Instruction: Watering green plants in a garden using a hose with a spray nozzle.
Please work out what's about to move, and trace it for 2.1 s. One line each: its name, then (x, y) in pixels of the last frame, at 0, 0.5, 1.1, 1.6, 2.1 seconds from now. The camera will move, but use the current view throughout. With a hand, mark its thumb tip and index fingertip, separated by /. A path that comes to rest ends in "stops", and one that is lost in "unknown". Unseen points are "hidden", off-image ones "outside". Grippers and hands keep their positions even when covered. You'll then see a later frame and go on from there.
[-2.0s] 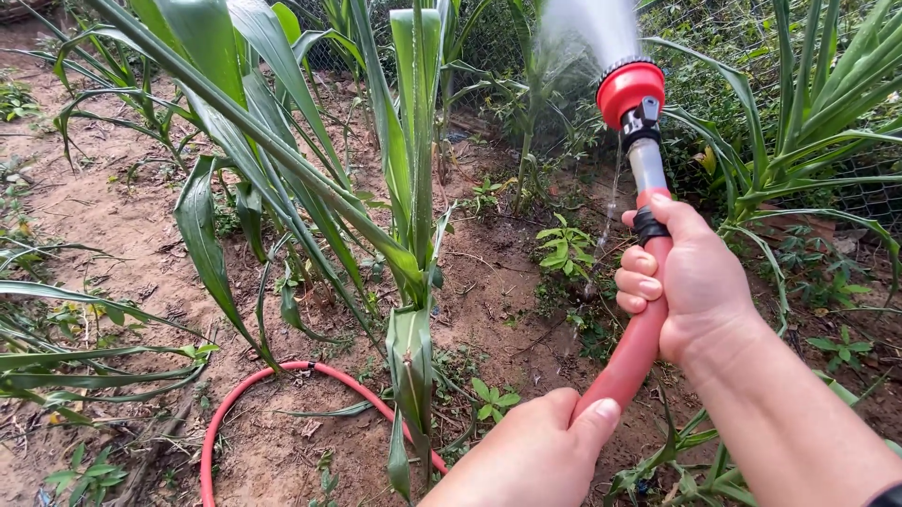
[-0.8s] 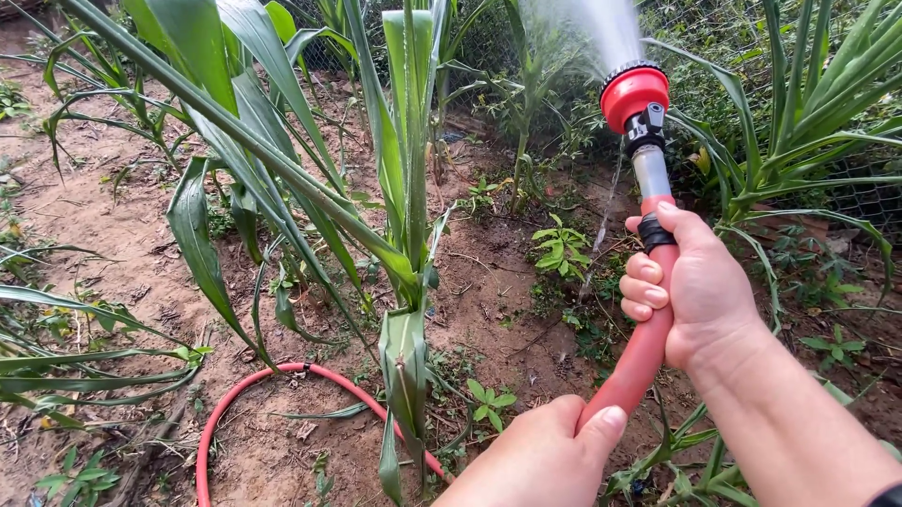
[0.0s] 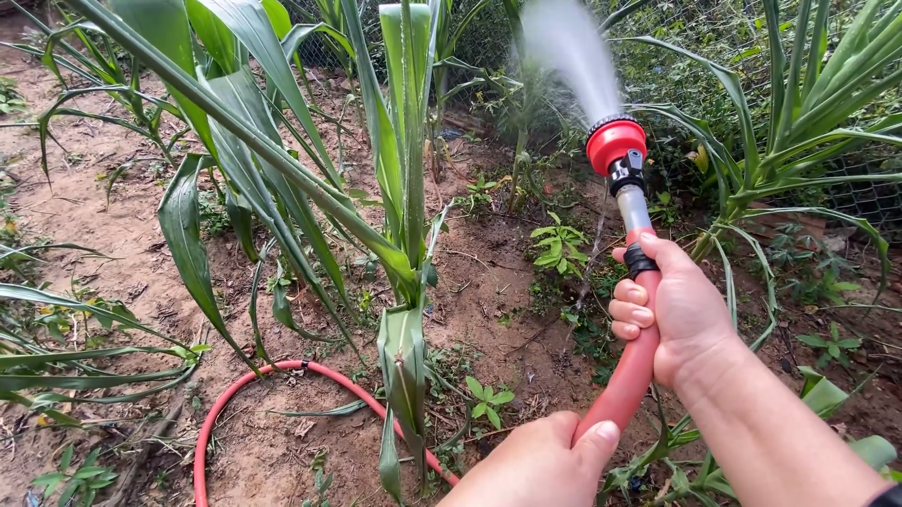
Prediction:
red garden hose with spray nozzle: (640, 237) (630, 251) (620, 278) (617, 292) (639, 285)
left hand: (611, 423)/(597, 466) (609, 432)/(594, 469) (604, 445)/(587, 478) (607, 454)/(588, 492) outside
right hand: (637, 237)/(620, 255) (627, 250)/(612, 269) (615, 274)/(605, 296) (612, 289)/(604, 311) (638, 276)/(632, 304)

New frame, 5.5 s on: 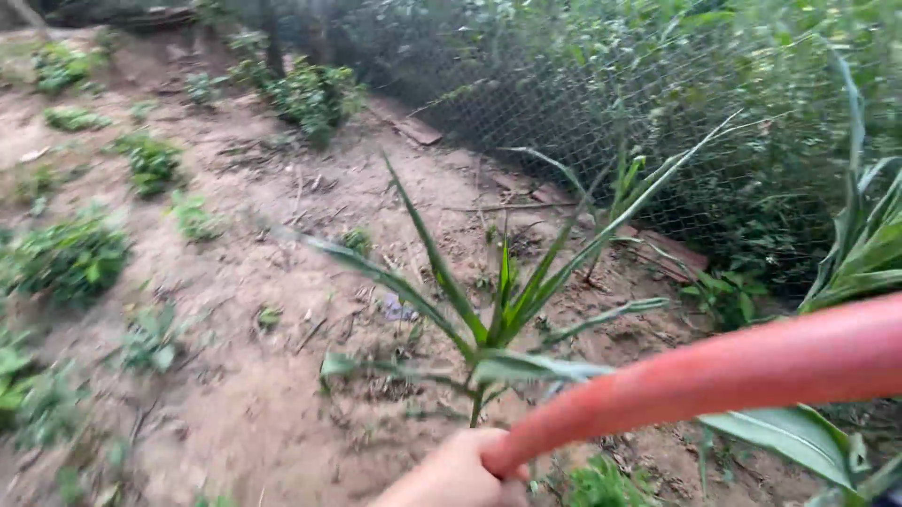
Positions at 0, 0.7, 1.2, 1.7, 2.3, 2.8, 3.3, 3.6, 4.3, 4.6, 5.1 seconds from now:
red garden hose with spray nozzle: (719, 373) (723, 290) (706, 314) (619, 336) (527, 288) (507, 288) (542, 300) (522, 321) (600, 286) (630, 309) (607, 339)
left hand: (516, 495)/(518, 474) (525, 417)/(505, 449) (490, 432)/(460, 462) (402, 473)/(367, 483) (346, 400)/(323, 430) (370, 373)/(340, 410) (433, 396)/(394, 437) (430, 388)/(389, 429) (455, 368)/(468, 431) (473, 414)/(470, 461) (465, 452)/(432, 487)

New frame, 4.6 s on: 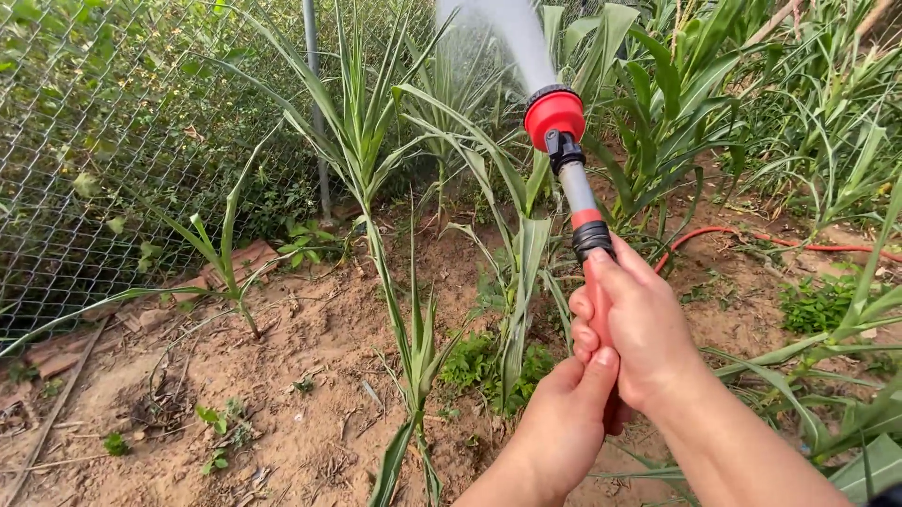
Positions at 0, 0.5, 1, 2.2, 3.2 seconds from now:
red garden hose with spray nozzle: (586, 218) (587, 242) (579, 258) (547, 306) (554, 301)
left hand: (610, 352)/(630, 366) (621, 371)/(639, 403) (619, 382)/(628, 413) (584, 408)/(601, 445) (587, 405)/(603, 444)
right hand: (594, 257)/(585, 228) (597, 278)/(581, 255) (589, 291)/(580, 271) (554, 336)/(543, 331) (560, 328)/(548, 323)

